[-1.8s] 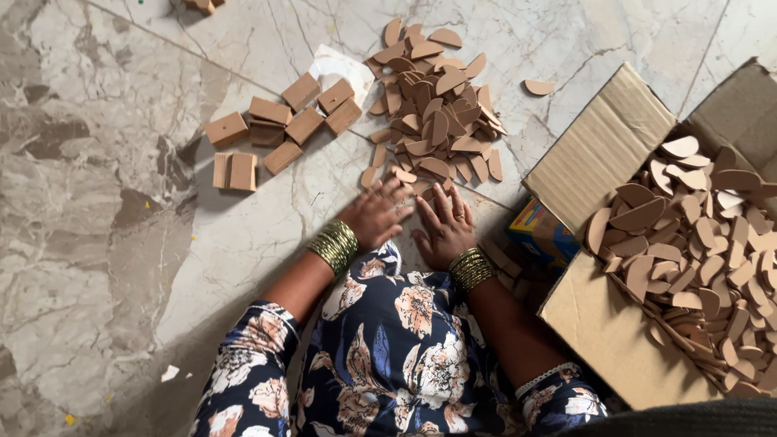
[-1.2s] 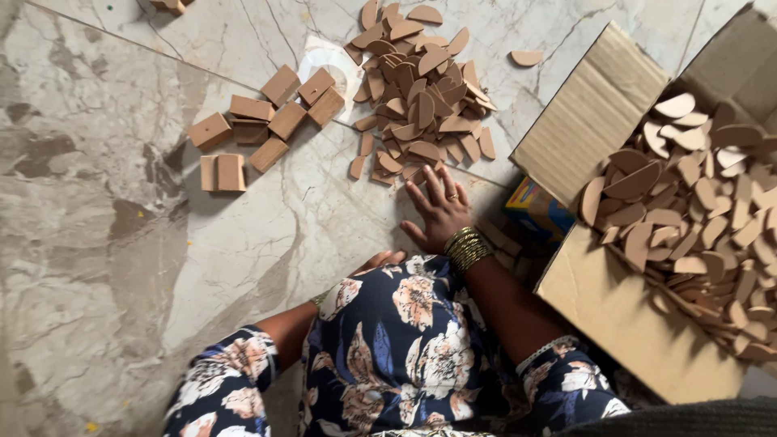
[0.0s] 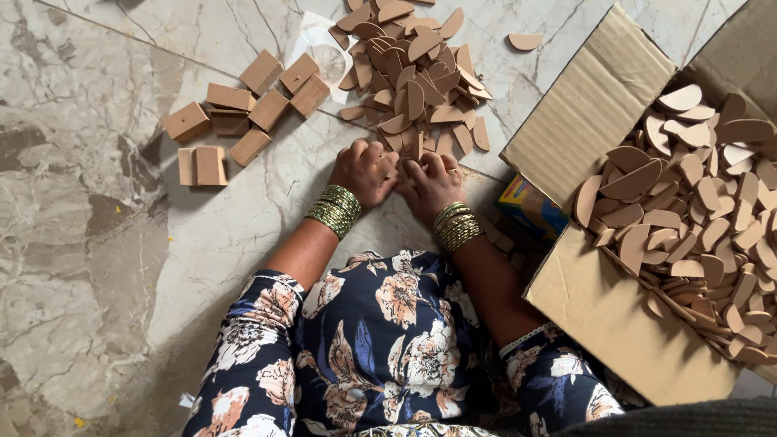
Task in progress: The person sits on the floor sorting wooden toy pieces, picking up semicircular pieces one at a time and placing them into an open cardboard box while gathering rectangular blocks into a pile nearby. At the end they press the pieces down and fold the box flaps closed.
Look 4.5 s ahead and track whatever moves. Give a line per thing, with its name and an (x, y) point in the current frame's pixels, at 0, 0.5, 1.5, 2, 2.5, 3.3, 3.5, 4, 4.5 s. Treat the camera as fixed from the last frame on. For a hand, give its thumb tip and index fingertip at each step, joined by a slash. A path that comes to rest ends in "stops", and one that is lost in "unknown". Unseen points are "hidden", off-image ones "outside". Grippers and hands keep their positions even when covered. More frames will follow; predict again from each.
handful of semicircular wooden pieces: (374, 158) (345, 148) (214, 233) (651, 144) (702, 177) hidden hidden hidden hidden
handful of semicircular wooden pieces: (422, 158) (424, 158) (552, 287) (734, 219) (721, 215) hidden hidden hidden hidden
left hand: (394, 180)/(396, 154) (358, 147)/(359, 135) (202, 221)/(208, 216) (670, 130)/(687, 122) (717, 198)/(725, 172) (659, 245)/(700, 189) (683, 236)/(706, 186) (659, 250)/(666, 203) (585, 248)/(598, 164)
right hand: (399, 189)/(406, 163) (415, 182)/(416, 168) (530, 302)/(548, 300) (716, 214)/(749, 201) (710, 223)/(759, 192) (695, 216)/(728, 189) (704, 225)/(735, 198) outside/(771, 208) (599, 267)/(686, 203)

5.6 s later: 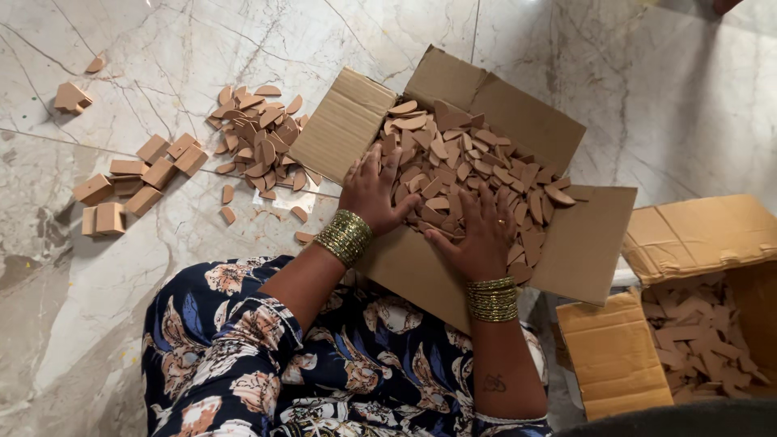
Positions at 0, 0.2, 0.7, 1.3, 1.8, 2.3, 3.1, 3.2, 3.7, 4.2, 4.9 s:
handful of semicircular wooden pieces: hidden hidden hidden hidden hidden hidden hidden hidden hidden (273, 201) (281, 219)
handful of semicircular wooden pieces: hidden hidden hidden hidden hidden hidden hidden hidden hidden (299, 204) (300, 220)
left hand: (416, 199)/(396, 145) (417, 202)/(394, 146) (425, 188)/(409, 135) (433, 184)/(411, 128) (235, 170)/(207, 149) (264, 252)/(228, 225) (303, 229)/(274, 178) (302, 223)/(275, 178) (292, 219)/(282, 197) (290, 227)/(276, 185) (292, 233)/(281, 212)
right hand: (427, 234)/(463, 190) (429, 231)/(466, 189) (433, 221)/(452, 188) (438, 214)/(463, 179) (454, 212)/(482, 180) (328, 250)/(324, 233) (306, 226)/(316, 194) (302, 220)/(311, 187) (297, 224)/(307, 190) (300, 222)/(294, 194) (295, 232)/(300, 207)

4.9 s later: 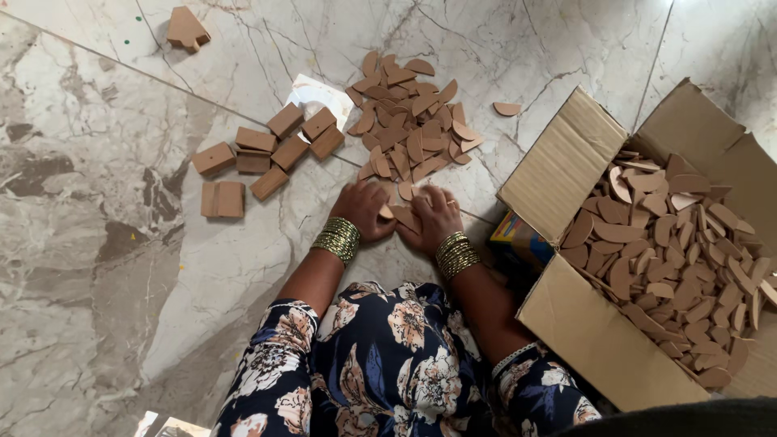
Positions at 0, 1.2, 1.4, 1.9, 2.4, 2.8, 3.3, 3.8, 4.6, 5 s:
handful of semicircular wooden pieces: (382, 206) (349, 196) (315, 210) (305, 180) (636, 212) hidden hidden hidden hidden hidden
handful of semicircular wooden pieces: (409, 215) (419, 204) (415, 232) (617, 343) (729, 282) hidden hidden hidden hidden hidden
left hand: (393, 225)/(384, 198) (365, 193)/(358, 181) (337, 200)/(325, 180) (331, 192)/(323, 176) (641, 229)/(661, 213) (658, 232)/(666, 210) (629, 238)/(650, 202) (670, 235)/(675, 183) (355, 189)/(354, 172) (345, 236)/(350, 216)
right hand: (401, 227)/(411, 200) (406, 212)/(407, 189) (405, 240)/(400, 216) (610, 356)/(625, 324) (717, 275)/(762, 256) (672, 274)/(703, 255) (635, 259)/(670, 230) (634, 253)/(671, 226) (662, 253)/(690, 230) (421, 267)/(411, 253)

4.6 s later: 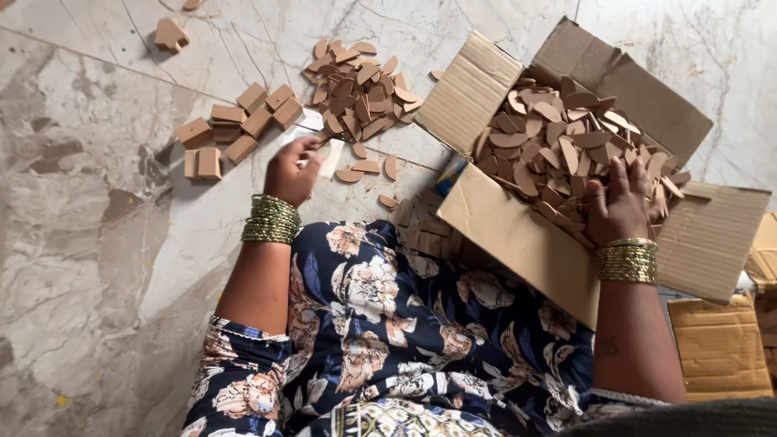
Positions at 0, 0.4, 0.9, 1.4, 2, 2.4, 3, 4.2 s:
pile of semicircular wooden pieces: (357, 92) (357, 92) (357, 92) (357, 92) (357, 92) (352, 98) (363, 112) (366, 147)
left hand: (316, 155)/(315, 142) (322, 211)/(323, 192) (340, 181)/(356, 179) (366, 189)/(364, 171) (384, 187)/(358, 151) (382, 185)/(357, 150) (379, 195)/(358, 158) (390, 204)/(361, 157)
right hand: (591, 179)/(615, 158) (382, 219)/(372, 208) (404, 186)/(400, 178) (379, 179)/(378, 165) (427, 98)/(444, 89) (390, 115)/(404, 95) (337, 122)/(340, 95) (356, 125)/(376, 99)

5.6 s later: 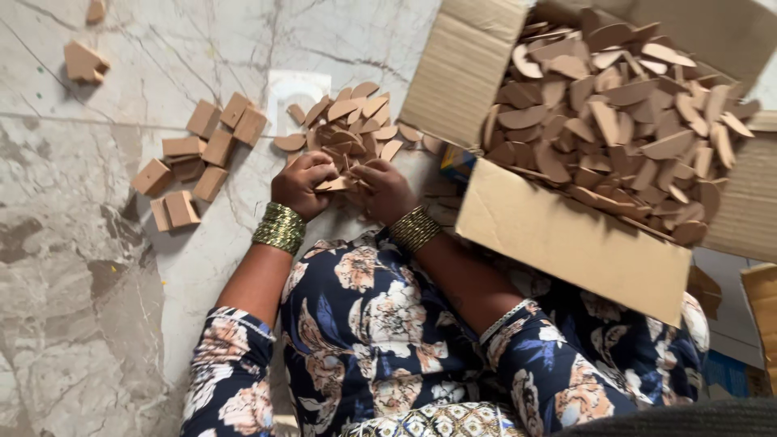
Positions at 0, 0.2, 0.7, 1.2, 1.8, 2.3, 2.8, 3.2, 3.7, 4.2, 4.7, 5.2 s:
large handful of semicircular wooden pieces: (341, 180) (335, 182) (456, 229) (569, 138) hidden hidden hidden hidden hidden hidden hidden hidden
left hand: (329, 186)/(334, 173) (330, 184)/(328, 172) (441, 235)/(446, 222) (547, 133)/(555, 118) (567, 102)/(561, 41) (580, 105)/(572, 33) (582, 136)/(590, 74) (578, 136)/(590, 73) (590, 128)/(589, 71) (556, 237)/(583, 155) (534, 243)/(582, 155) (507, 210)/(564, 120)
right hand: (353, 185)/(353, 171) (350, 179)/(353, 167) (459, 247)/(461, 231) (584, 148)/(587, 120) (569, 146)/(589, 112) (569, 147)/(589, 114) (590, 143)/(610, 105) (585, 143)/(614, 101) (589, 138)/(623, 97) (613, 151)/(641, 111) (601, 149)/(634, 112) (587, 113)/(619, 74)

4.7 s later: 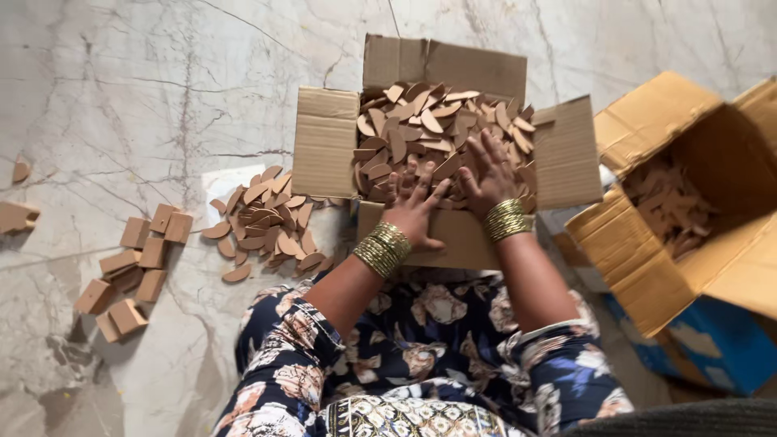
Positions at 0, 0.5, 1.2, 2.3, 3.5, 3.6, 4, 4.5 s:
pile of semicircular wooden pieces: (265, 221) (265, 221) (265, 221) (265, 221) (270, 212) (272, 211) (265, 203) (265, 203)
left hand: (441, 255)/(448, 178) (412, 235)/(426, 157) (418, 229)/(439, 152) (304, 275)/(259, 241) (288, 267)/(228, 226) (300, 268)/(250, 219) (301, 256)/(282, 243) (273, 250)/(268, 249)
right hand: (460, 170)/(471, 139) (440, 148)/(451, 117) (456, 146)/(464, 118) (386, 244)/(378, 239) (327, 263)/(316, 190) (326, 264)/(311, 199) (317, 244)/(309, 218) (310, 241)/(304, 232)

